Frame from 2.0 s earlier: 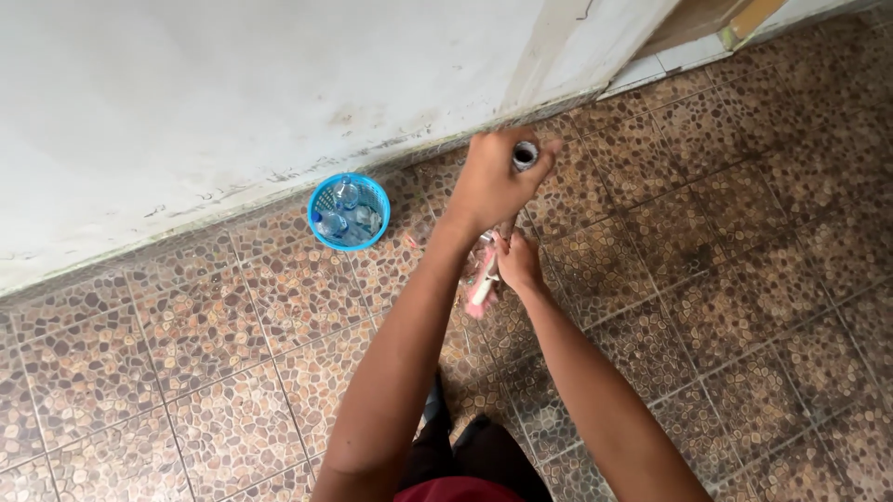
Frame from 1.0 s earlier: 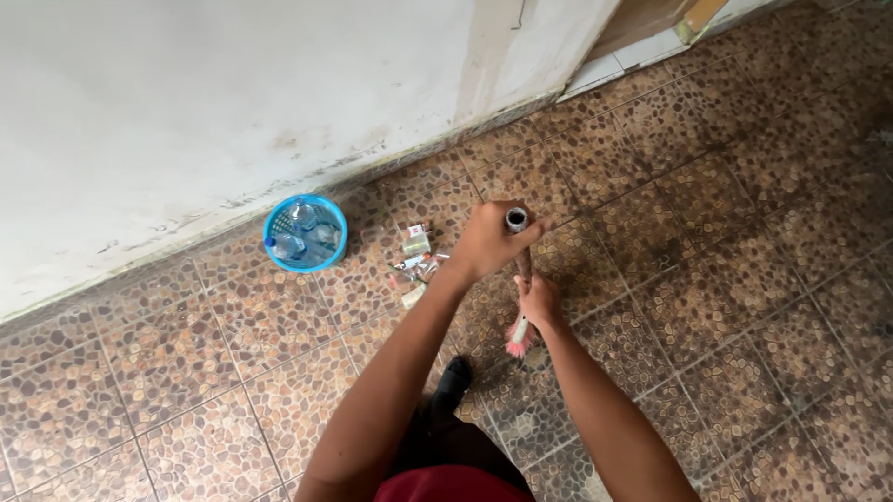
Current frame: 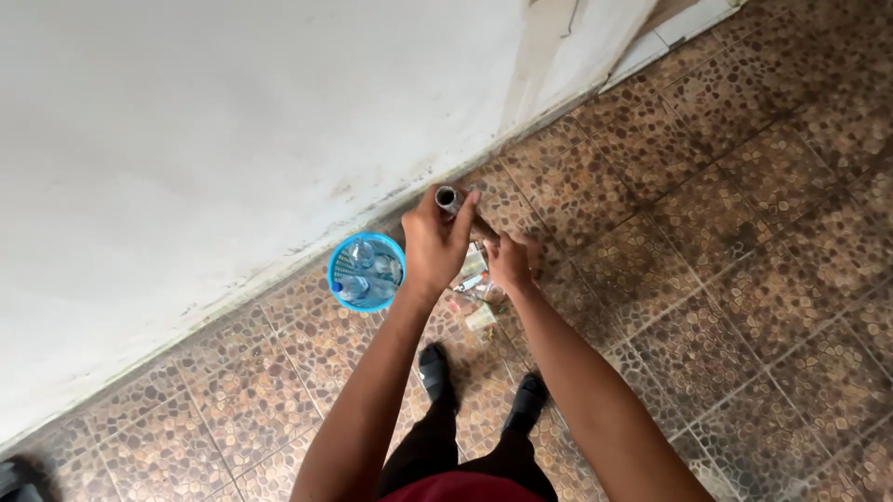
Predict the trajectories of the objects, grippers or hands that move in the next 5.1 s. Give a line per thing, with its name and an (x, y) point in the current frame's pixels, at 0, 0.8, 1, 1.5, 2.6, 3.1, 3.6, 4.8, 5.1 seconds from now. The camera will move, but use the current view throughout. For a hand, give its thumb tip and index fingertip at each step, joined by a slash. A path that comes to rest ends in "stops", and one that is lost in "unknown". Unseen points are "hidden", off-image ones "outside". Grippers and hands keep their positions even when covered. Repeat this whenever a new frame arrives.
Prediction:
broom with pink bristles: (487, 231) (532, 241) (541, 252) (462, 248) (466, 271) (460, 247) (533, 268) (598, 265) (653, 269)
pile of plastic cups and wrappers: (474, 289) (442, 245) (442, 245) (441, 283) hidden (462, 254) (445, 264) stops
left hand: (476, 196)/(465, 200) (547, 144)/(533, 159) (547, 153)/(534, 168) (455, 134)/(437, 142) (510, 148)/(491, 135) (482, 131)/(461, 126) (532, 201)/(518, 206) (600, 243)/(590, 233) (655, 267)/(651, 261)
right hand: (486, 242)/(493, 236) (538, 223)/(542, 221) (543, 227)/(546, 229) (464, 218)/(468, 208) (484, 239)/(491, 240) (483, 219)/(487, 213) (529, 275)/(537, 256) (593, 272)/(597, 263) (640, 276)/(647, 258)

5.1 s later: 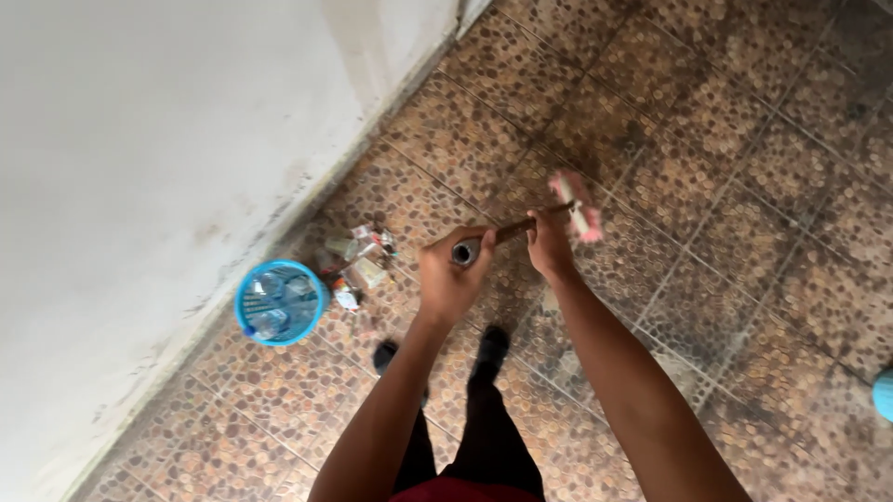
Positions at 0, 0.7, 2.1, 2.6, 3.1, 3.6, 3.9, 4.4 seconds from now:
broom with pink bristles: (522, 226) (533, 210) (284, 323) (294, 352) (393, 362) (340, 350) (334, 336) (326, 329)
pile of plastic cups and wrappers: (359, 265) (359, 265) (302, 284) (286, 298) (265, 317) stops
left hand: (493, 236)/(490, 230) (515, 235)/(512, 229) (189, 390)/(192, 387) (175, 390)/(169, 377) (344, 335)/(338, 336) (318, 303)/(302, 286) (313, 292)/(300, 277) (299, 275)/(291, 224)
right hand: (530, 229)/(532, 209) (531, 216)/(527, 199) (331, 303)/(326, 296) (340, 322)/(338, 304) (409, 337)/(424, 340) (384, 287)/(389, 287) (382, 277)/(387, 279) (356, 307)/(360, 311)

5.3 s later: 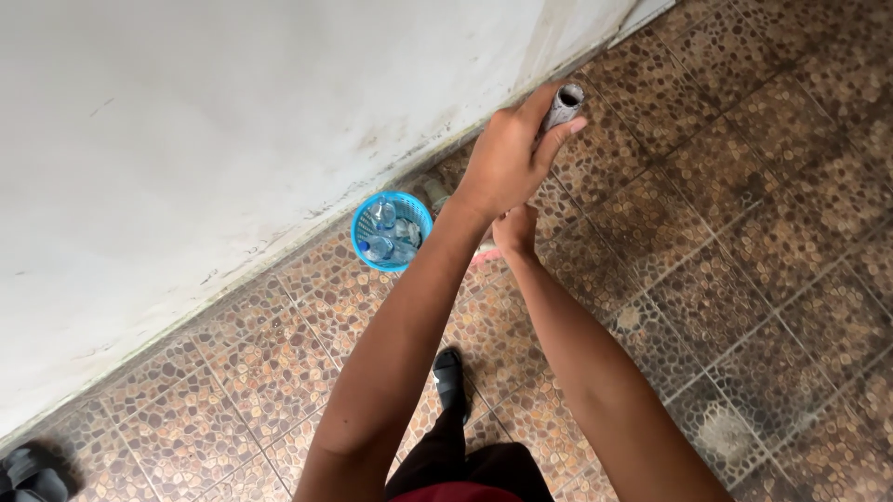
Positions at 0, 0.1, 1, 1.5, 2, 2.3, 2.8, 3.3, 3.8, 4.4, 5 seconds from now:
broom with pink bristles: (491, 237) (489, 230) (555, 212) (599, 169) (606, 115) (604, 72) outside outside outside outside outside
left hand: (582, 123)/(567, 85) (575, 118)/(561, 77) (663, 70)/(647, 31) (771, 21)/outside outside outside outside outside outside outside outside
right hand: (496, 203)/(501, 199) (488, 191)/(497, 187) (556, 182)/(567, 174) (654, 129)/(661, 109) (683, 42)/(684, 24) outside outside outside outside outside outside

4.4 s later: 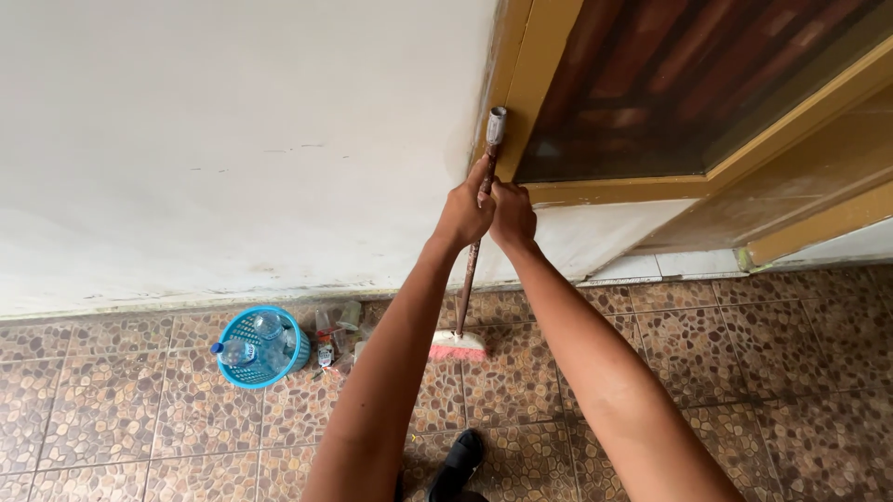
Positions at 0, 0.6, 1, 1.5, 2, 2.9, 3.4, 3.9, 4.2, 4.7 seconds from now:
broom with pink bristles: (474, 248) (495, 267) stops
left hand: (482, 197)/(483, 152) (494, 202)/(482, 152) (494, 219)/(482, 171) (459, 278)/(454, 280) (424, 338)/(423, 300) (299, 446)/(285, 402) (239, 464)/(228, 422) (194, 458)/(190, 414) (194, 464)/(190, 417) (221, 470)/(211, 430)
right hand: (482, 196)/(488, 189) (493, 198)/(519, 152) (492, 220)/(520, 172) (492, 279)/(491, 273) (443, 333)/(456, 305) (442, 427)/(449, 380) (385, 444)/(396, 396) (344, 457)/(362, 410) (347, 460)/(365, 411) (375, 450)/(386, 404)

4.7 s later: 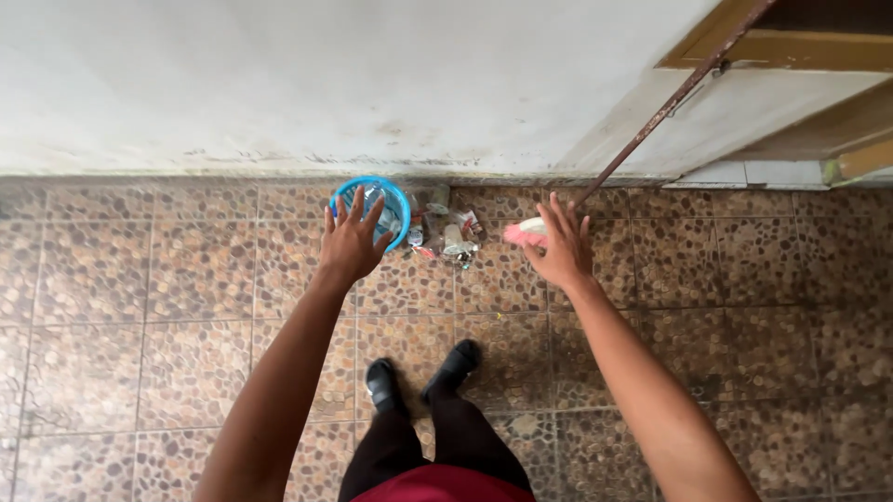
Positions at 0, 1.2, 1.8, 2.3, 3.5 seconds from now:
left hand: (391, 234)/(381, 196) (421, 274)/(419, 249) (436, 302)/(438, 280) (442, 304)/(442, 281) (445, 308)/(446, 284)
right hand: (525, 246)/(543, 203) (482, 256)/(490, 226) (476, 276)/(481, 252) (479, 288)/(481, 265) (463, 286)/(451, 275)

